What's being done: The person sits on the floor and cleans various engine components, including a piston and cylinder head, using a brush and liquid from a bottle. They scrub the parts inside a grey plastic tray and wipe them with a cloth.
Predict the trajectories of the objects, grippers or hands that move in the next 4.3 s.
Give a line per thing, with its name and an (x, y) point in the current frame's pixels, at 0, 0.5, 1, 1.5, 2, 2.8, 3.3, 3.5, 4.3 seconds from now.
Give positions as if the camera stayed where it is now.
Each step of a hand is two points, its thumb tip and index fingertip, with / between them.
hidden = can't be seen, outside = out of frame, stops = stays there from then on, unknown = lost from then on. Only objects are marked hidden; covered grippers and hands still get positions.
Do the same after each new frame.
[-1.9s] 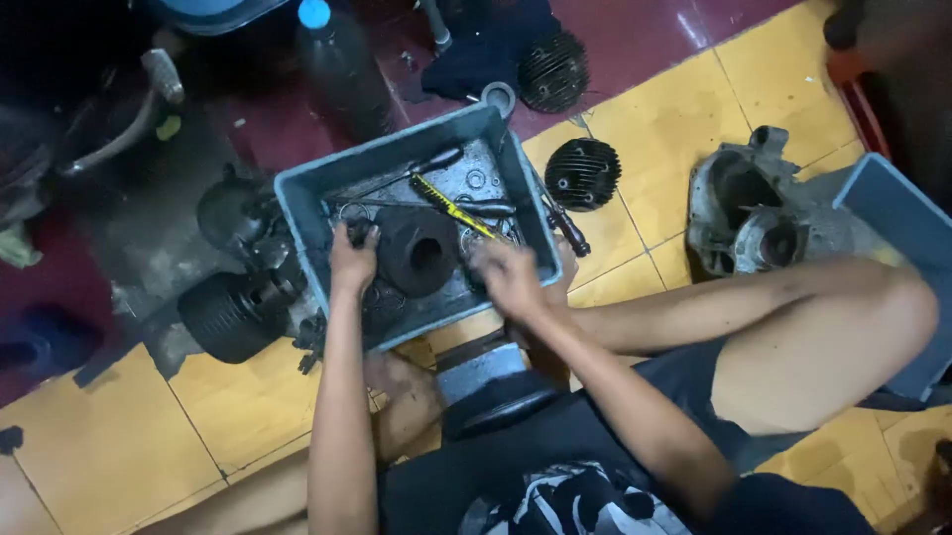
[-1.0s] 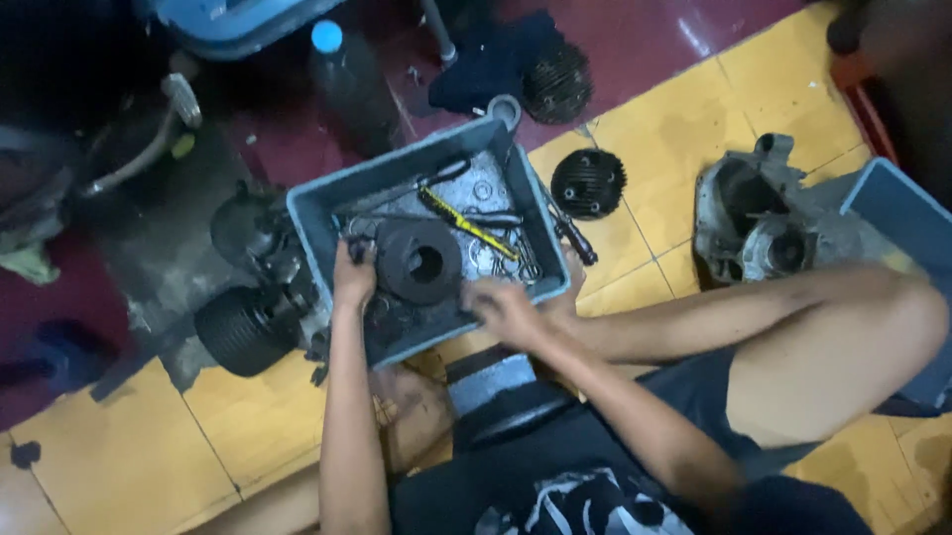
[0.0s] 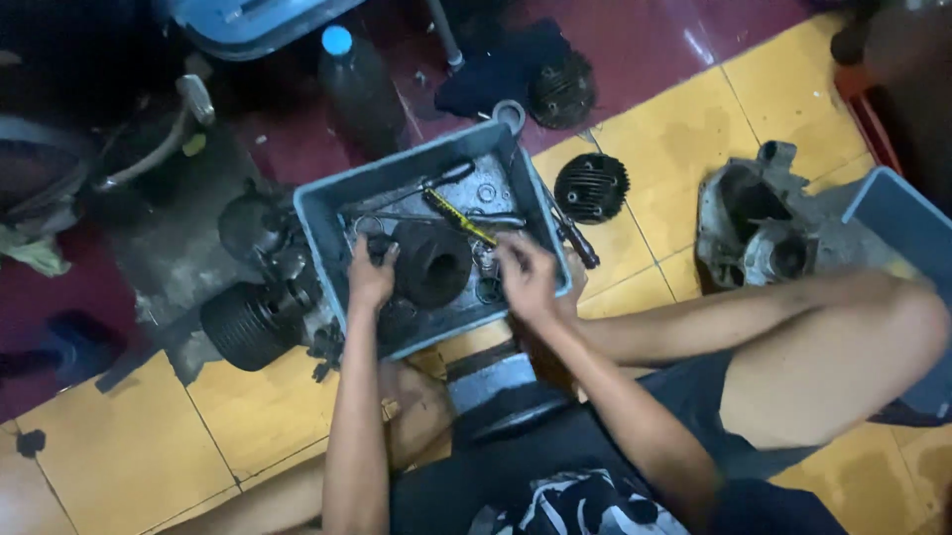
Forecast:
dark finned cylinder block: (431, 265) (451, 283) (469, 290) (468, 291) (475, 288) (439, 277) (440, 274) (437, 270) (500, 142)
brownish finned cylinder head: (561, 91) (561, 91) (561, 91) (561, 91) (561, 91) (561, 91) (561, 91) (557, 86) (590, 83)
black-handled paintbrush: (492, 250) (501, 227) (482, 237) (480, 236) (466, 254) hidden hidden hidden hidden
left hand: (389, 246)/(372, 236) (444, 300)/(421, 284) (464, 318)/(457, 289) (463, 319)/(456, 288) (466, 318)/(455, 291) (461, 295)/(385, 290) (456, 285)/(391, 279) (453, 290)/(391, 269) (509, 202)/(465, 112)
right hand: (498, 245)/(494, 237) (528, 220)/(524, 214) (475, 222)/(475, 220) (479, 223)/(477, 221) (464, 224)/(462, 237) (551, 194)/(557, 177) (558, 135)/(596, 105) (539, 127)/(569, 51) (580, 85)/(604, 50)

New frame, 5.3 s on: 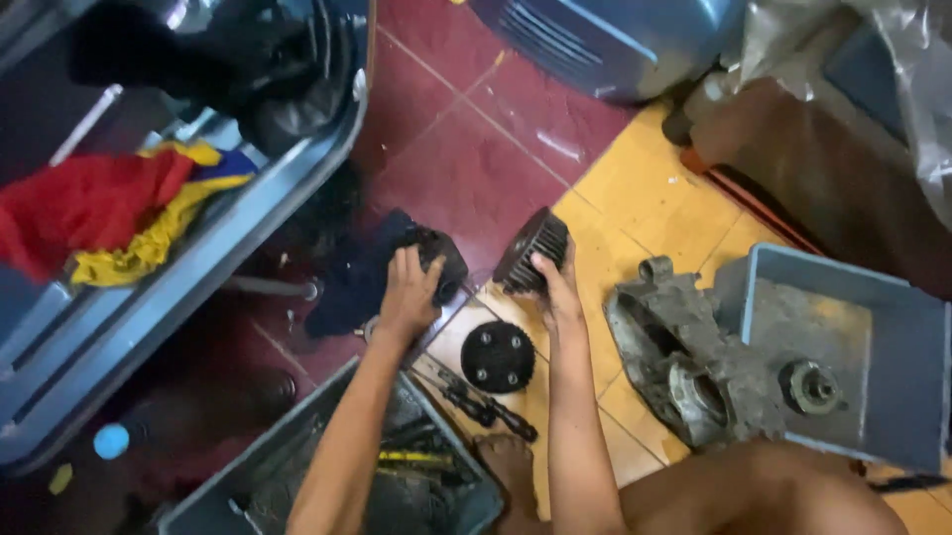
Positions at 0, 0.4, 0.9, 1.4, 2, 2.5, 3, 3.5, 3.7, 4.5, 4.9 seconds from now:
dark finned cylinder block: (433, 265) (430, 275) (430, 313) stops
brownish finned cylinder head: (531, 251) (519, 248) (427, 269) (407, 277) (433, 284) stops
round metal bearing: (385, 333) (385, 333) (385, 333) (385, 333) (385, 333) (385, 333) (385, 333) (374, 330) (370, 328) (350, 321) outside
left hand: (434, 306)/(440, 259) (447, 316)/(470, 287) (400, 262)/(394, 261) (411, 279)/(393, 280) (399, 278)/(387, 285) (410, 280)/(392, 288) (341, 319)/(318, 308) (294, 407)/(292, 409) (246, 512)/(260, 505) outside outside/(320, 525)
right hand: (531, 249)/(562, 227) (514, 249)/(545, 218) (418, 311)/(443, 228) (406, 325)/(414, 242) (466, 288)/(508, 264) (457, 313)/(466, 303) (462, 316)/(464, 312) (384, 322)/(382, 306) (365, 335)/(381, 313) (348, 348)/(361, 299) outside/(315, 514)

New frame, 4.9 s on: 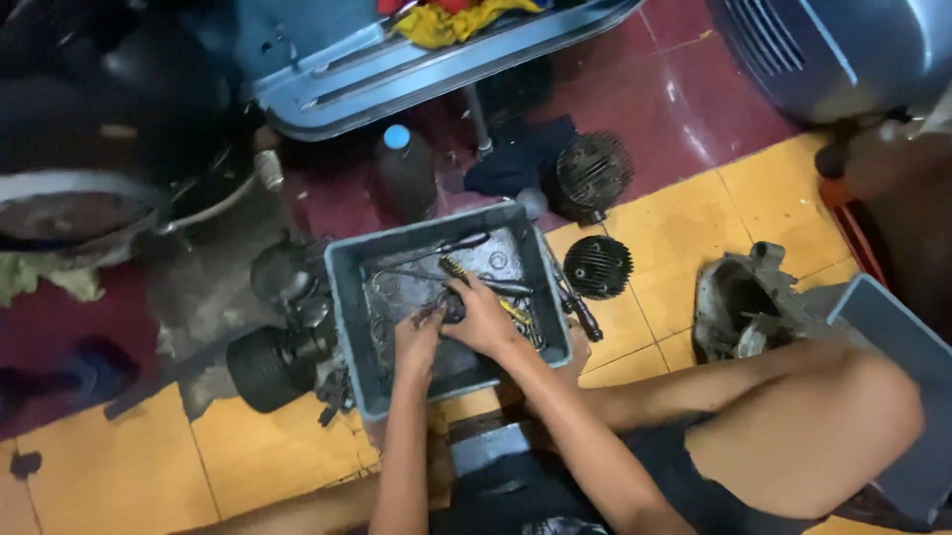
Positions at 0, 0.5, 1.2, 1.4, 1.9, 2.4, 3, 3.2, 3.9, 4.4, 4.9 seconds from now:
black-handled paintbrush: hidden (474, 300) (473, 304) (476, 308) (481, 312) (471, 319) (469, 335) (467, 361) (486, 350) (496, 318) (464, 329)
round metal bearing: (451, 308) (427, 323) (435, 311) (433, 309) (430, 305) (429, 314) (442, 320) (441, 319) (439, 315) (431, 315) (441, 323)
left hand: (444, 303)/(434, 302) (419, 306)/(406, 321) (418, 316)/(422, 313) (419, 317)/(418, 312) (414, 310)/(417, 306) (411, 333)/(412, 325) (424, 324)/(430, 320) (426, 322)/(426, 317) (420, 325)/(420, 315) (422, 324)/(414, 319) (441, 339)/(442, 333)
right hand: (440, 326)/(446, 285) (496, 329)/(500, 325) (496, 313)/(499, 294) (497, 306)/(504, 298) (508, 325)/(508, 326) (495, 319)/(498, 300) (497, 343)/(502, 335) (475, 360)/(475, 356) (493, 354)/(495, 344) (511, 312)/(509, 305) (461, 292)/(470, 296)

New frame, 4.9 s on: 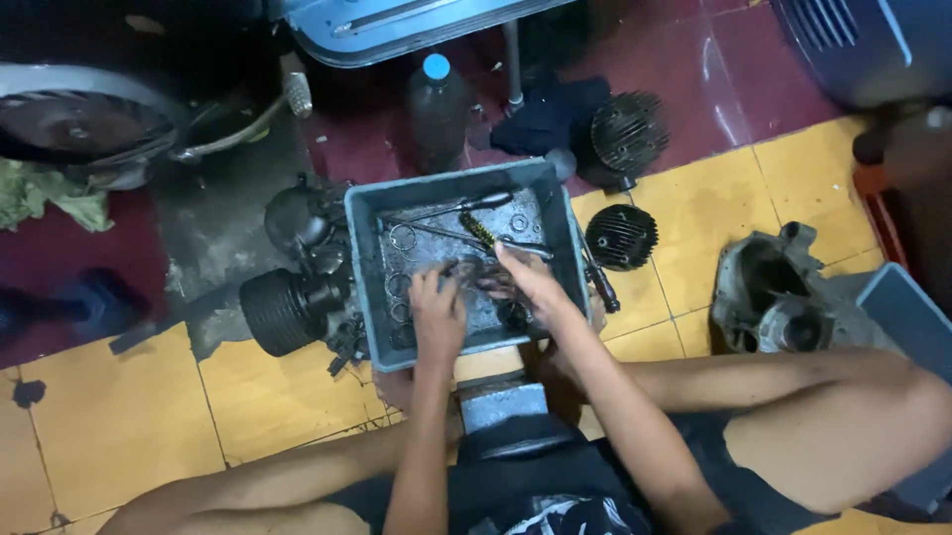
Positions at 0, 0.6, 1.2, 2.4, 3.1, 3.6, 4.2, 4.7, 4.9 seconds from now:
black-handled paintbrush: (491, 276) (487, 242) (508, 297) (508, 297) (508, 297) (508, 297) (513, 294) (524, 286) (515, 280)
round metal bearing: (460, 276) (470, 281) (439, 267) (459, 271) (451, 286) (447, 288) (447, 280) (458, 280) (460, 275)
plastic bottle with blue cap: (437, 116) (437, 116) (434, 120) (606, 255) (455, 111) (440, 107) stops
left hand: (459, 293)/(461, 286) (455, 286)/(451, 280) (428, 277)/(418, 276) (446, 280)/(440, 277) (436, 284)/(437, 285) (437, 286)/(435, 285) (445, 283)/(438, 278) (447, 281)/(443, 278) (444, 279)/(446, 275)
right hand: (484, 245)/(490, 252) (470, 249)/(483, 226) (425, 157)/(455, 90) (558, 289)/(517, 246) (443, 154)/(474, 76) (454, 152)/(499, 93) (549, 309)/(547, 305) (539, 302)/(537, 284) (521, 296)/(527, 277)

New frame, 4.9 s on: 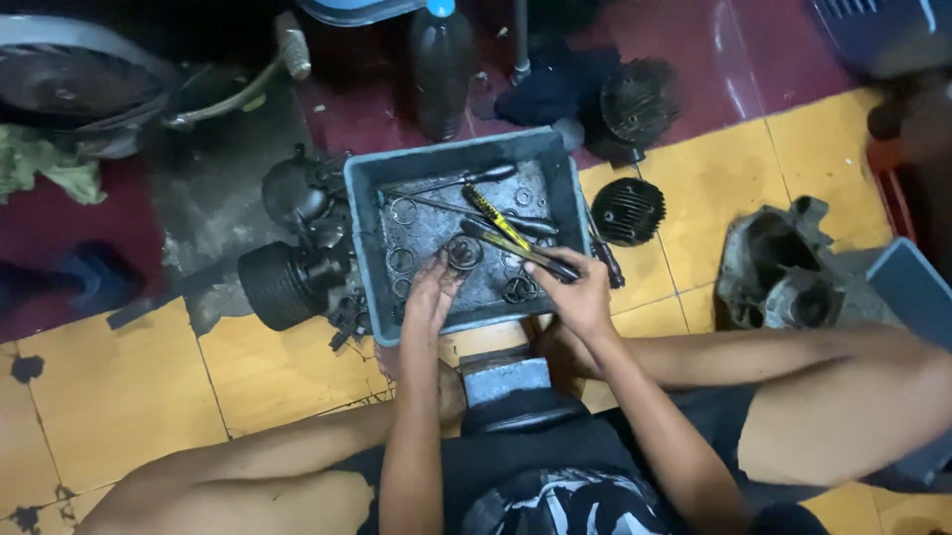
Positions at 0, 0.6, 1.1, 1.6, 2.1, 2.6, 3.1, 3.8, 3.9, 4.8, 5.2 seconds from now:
black-handled paintbrush: (521, 251) (524, 252) (519, 249) (531, 254) (566, 267) (565, 231) (497, 208) (493, 193) (472, 221) (474, 220) (502, 218)
round metal bearing: (463, 251) (470, 252) (470, 255) (464, 235) (461, 234) (426, 215) (433, 199) (431, 218) (433, 219) (416, 204) (424, 208)
left hand: (446, 255)/(448, 251) (454, 261)/(452, 250) (454, 258)/(451, 251) (447, 244)/(449, 232) (435, 243)/(450, 226) (392, 215)/(417, 202) (403, 200)/(431, 191) (400, 208)/(424, 205) (405, 214)/(424, 208) (388, 208)/(409, 201) (395, 208)/(412, 198)
right hand: (525, 270)/(532, 251) (531, 260)/(531, 254) (531, 255)/(527, 248) (534, 251)/(530, 243) (551, 229)/(542, 222) (525, 232)/(520, 218) (488, 228)/(491, 219) (491, 196)/(482, 193) (459, 225)/(455, 221) (478, 220)/(474, 212) (479, 209)/(475, 200)

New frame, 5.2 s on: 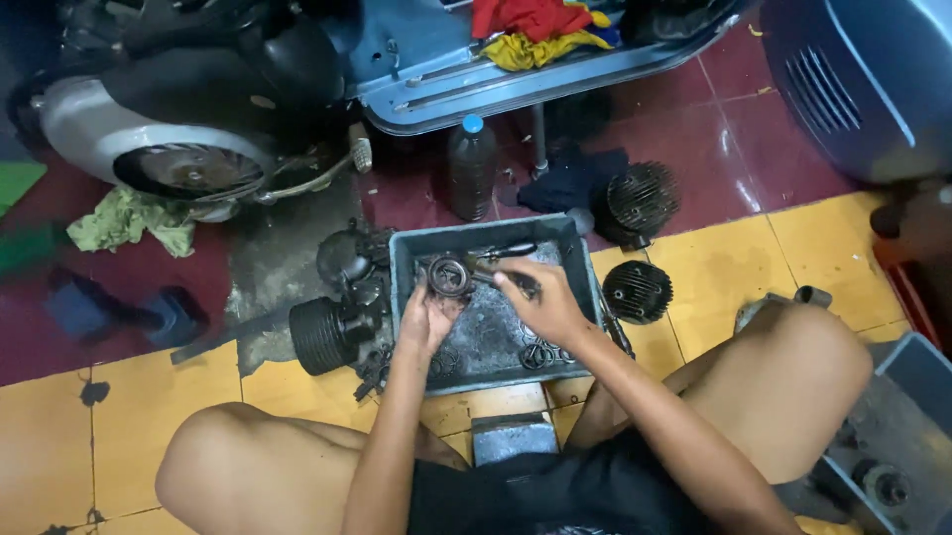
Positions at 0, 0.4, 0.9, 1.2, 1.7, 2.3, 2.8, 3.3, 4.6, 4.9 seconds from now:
black-handled paintbrush: (498, 278) (498, 270) (499, 282) (502, 262) (514, 257) (503, 267) (503, 270) (501, 267) (524, 250) (519, 253)
round metal bearing: (449, 275) (457, 276) (460, 280) (457, 281) (456, 276) (455, 273) (454, 269) (459, 272) (446, 283) (454, 295)
left hand: (424, 274)/(440, 266) (436, 280)/(442, 272) (450, 278)/(452, 269) (444, 278)/(446, 271) (439, 269)/(445, 262) (436, 269)/(442, 264) (436, 276)/(440, 269) (438, 268)/(446, 260) (451, 275)/(445, 269) (453, 280)/(445, 277)
right hand: (490, 275)/(488, 268) (507, 265)/(501, 262) (503, 281)/(498, 280) (515, 266)/(509, 261) (509, 258)/(505, 251) (507, 266)/(505, 264) (512, 265)/(509, 266) (516, 264)/(512, 264) (542, 239)/(537, 241) (534, 244)/(530, 247)

